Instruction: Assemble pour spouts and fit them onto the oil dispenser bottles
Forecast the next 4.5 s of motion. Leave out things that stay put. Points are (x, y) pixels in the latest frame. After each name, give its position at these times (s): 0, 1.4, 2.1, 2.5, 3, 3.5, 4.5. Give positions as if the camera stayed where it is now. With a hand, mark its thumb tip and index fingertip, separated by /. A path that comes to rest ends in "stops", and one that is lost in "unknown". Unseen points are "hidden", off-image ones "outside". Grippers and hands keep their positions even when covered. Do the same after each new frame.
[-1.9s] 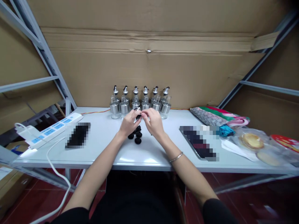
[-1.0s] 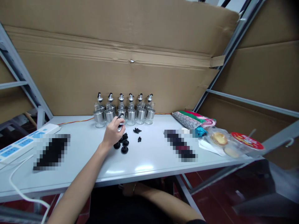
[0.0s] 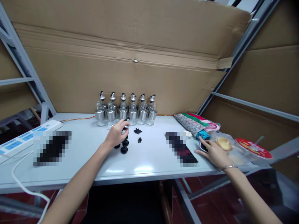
silver metal spout nozzle: (125, 126) (128, 134) (123, 129) (123, 129) (123, 129) (124, 129) (127, 130)
small black spout lever: (127, 120) (131, 132) (141, 129) (140, 130) (140, 130) (137, 130) hidden
black and white portable WiFi device: (205, 147) (210, 154) stops
left hand: (127, 129)/(129, 127) (130, 134)/(128, 135) (127, 128)/(122, 132) (127, 129)/(121, 132) (127, 129)/(122, 132) (128, 130)/(123, 132) (131, 131)/(127, 133)
right hand: (196, 148)/(198, 137) (130, 128)/(130, 132) (141, 128)/(141, 129) (140, 129)/(140, 131) (141, 127)/(140, 131) (137, 128)/(136, 131) (131, 127)/(130, 130)

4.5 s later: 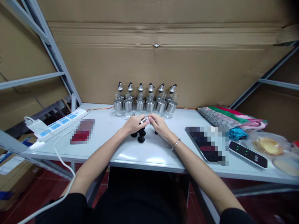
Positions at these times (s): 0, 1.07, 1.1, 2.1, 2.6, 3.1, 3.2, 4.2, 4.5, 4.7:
silver metal spout nozzle: (144, 120) (145, 119) (145, 119) (115, 113) (121, 120) (141, 119) (141, 119) (138, 119) stops
tiny black spout cap: hidden hidden hidden (115, 129) (129, 127) (146, 124) (146, 124) (157, 129) stops
left hand: (148, 122)/(144, 123) (148, 119)/(146, 119) (148, 119)/(147, 119) (119, 116)/(116, 117) (124, 128)/(121, 123) (150, 123)/(142, 121) (150, 123)/(142, 121) (144, 120)/(139, 119) stops
right hand: (149, 117)/(148, 121) (149, 115)/(152, 122) (149, 114)/(153, 122) (154, 116)/(157, 121) (155, 116)/(157, 120) (147, 126)/(143, 124) (147, 126)/(144, 123) (159, 129)/(157, 130) (155, 125)/(156, 129) (154, 128)/(157, 132)

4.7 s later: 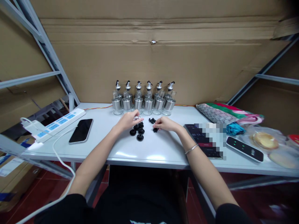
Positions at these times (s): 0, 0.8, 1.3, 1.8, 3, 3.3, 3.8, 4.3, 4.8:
silver metal spout nozzle: (136, 118) (136, 118) (136, 118) (143, 118) (139, 115) (140, 115) stops
left hand: (142, 120)/(138, 118) (142, 119)/(138, 118) (142, 119)/(137, 118) (144, 120)/(143, 117) (143, 116)/(143, 111) (141, 113)/(141, 109) (146, 118)/(148, 109) (148, 120)/(146, 112) (148, 119)/(146, 113)
right hand: (152, 126)/(156, 130) (153, 130)/(153, 130) (154, 131)/(154, 128) (148, 118)/(146, 118) (146, 113)/(146, 117) (138, 112)/(143, 115) (147, 110)/(150, 118) (146, 109)/(148, 118) (144, 111)/(148, 118)

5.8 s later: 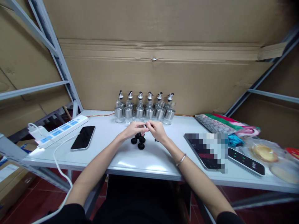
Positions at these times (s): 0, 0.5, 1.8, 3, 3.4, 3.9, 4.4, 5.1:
silver metal spout nozzle: (143, 126) (143, 127) (146, 128) (147, 132) (143, 123) (144, 121) (142, 120) (141, 123)
black round spout stopper: hidden hidden hidden (150, 131) (147, 122) stops
left hand: (148, 129)/(144, 133) (149, 130)/(148, 123) (150, 130)/(149, 123) (150, 130)/(148, 135) (146, 126)/(146, 118) (144, 123)/(147, 118) (145, 125)/(145, 118) (144, 126)/(145, 120)
right hand: (146, 122)/(151, 130) (146, 121)/(150, 128) (149, 119)/(148, 129) (151, 125)/(153, 131) (148, 119)/(149, 127) (147, 119)/(147, 122) stops

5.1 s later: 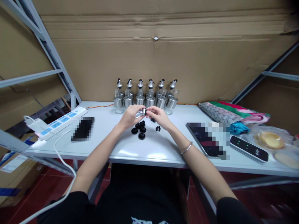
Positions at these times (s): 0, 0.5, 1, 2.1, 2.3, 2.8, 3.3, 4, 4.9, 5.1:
black round spout stopper: (147, 112) (145, 111) (144, 112) (145, 112) (148, 111) (150, 109) (149, 123) (148, 127) (146, 131) (146, 131)
left hand: (145, 116)/(145, 110) (145, 116)/(143, 109) (142, 110)/(139, 118) (144, 116)/(144, 111) (142, 111)/(143, 110) (139, 114)/(137, 107) (142, 120)/(142, 114) stops
right hand: (146, 112)/(146, 112) (145, 113)/(145, 111) (145, 115)/(143, 113) (146, 115)/(147, 111) (150, 114)/(150, 111) (152, 110)/(150, 107) (152, 124)/(144, 122) (146, 122)/(142, 120) (143, 125)/(139, 125) (140, 125)/(138, 123)

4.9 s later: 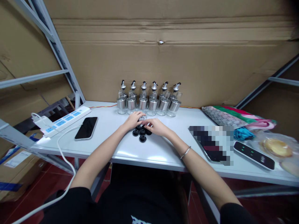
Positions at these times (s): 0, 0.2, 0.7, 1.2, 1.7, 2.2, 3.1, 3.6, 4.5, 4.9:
glass oil bottle with steel sleeve: (174, 99) (174, 99) (174, 99) (174, 99) (174, 99) (174, 99) (182, 85) (155, 112) (153, 125) (150, 126)
assembled silver and black pour spout: (177, 87) (177, 87) (177, 87) (177, 87) (177, 87) (177, 87) (191, 70) (162, 89) (162, 98) (162, 97)
left hand: (143, 121)/(146, 116) (144, 120)/(145, 115) (143, 120)/(146, 115) (143, 120)/(146, 115) (144, 119)/(146, 115) (136, 109)/(138, 107) (133, 103)/(133, 97) (165, 122)/(158, 110) (154, 134)/(163, 127) (144, 129)/(162, 127)
right hand: (145, 127)/(141, 126) (143, 126)/(141, 124) (135, 135)/(133, 130) (135, 140)/(133, 131) (136, 141)/(133, 132) (158, 103)/(160, 96) (195, 65)/(194, 63) (168, 77)/(165, 82) (154, 98)/(159, 100) (158, 84)/(161, 95)

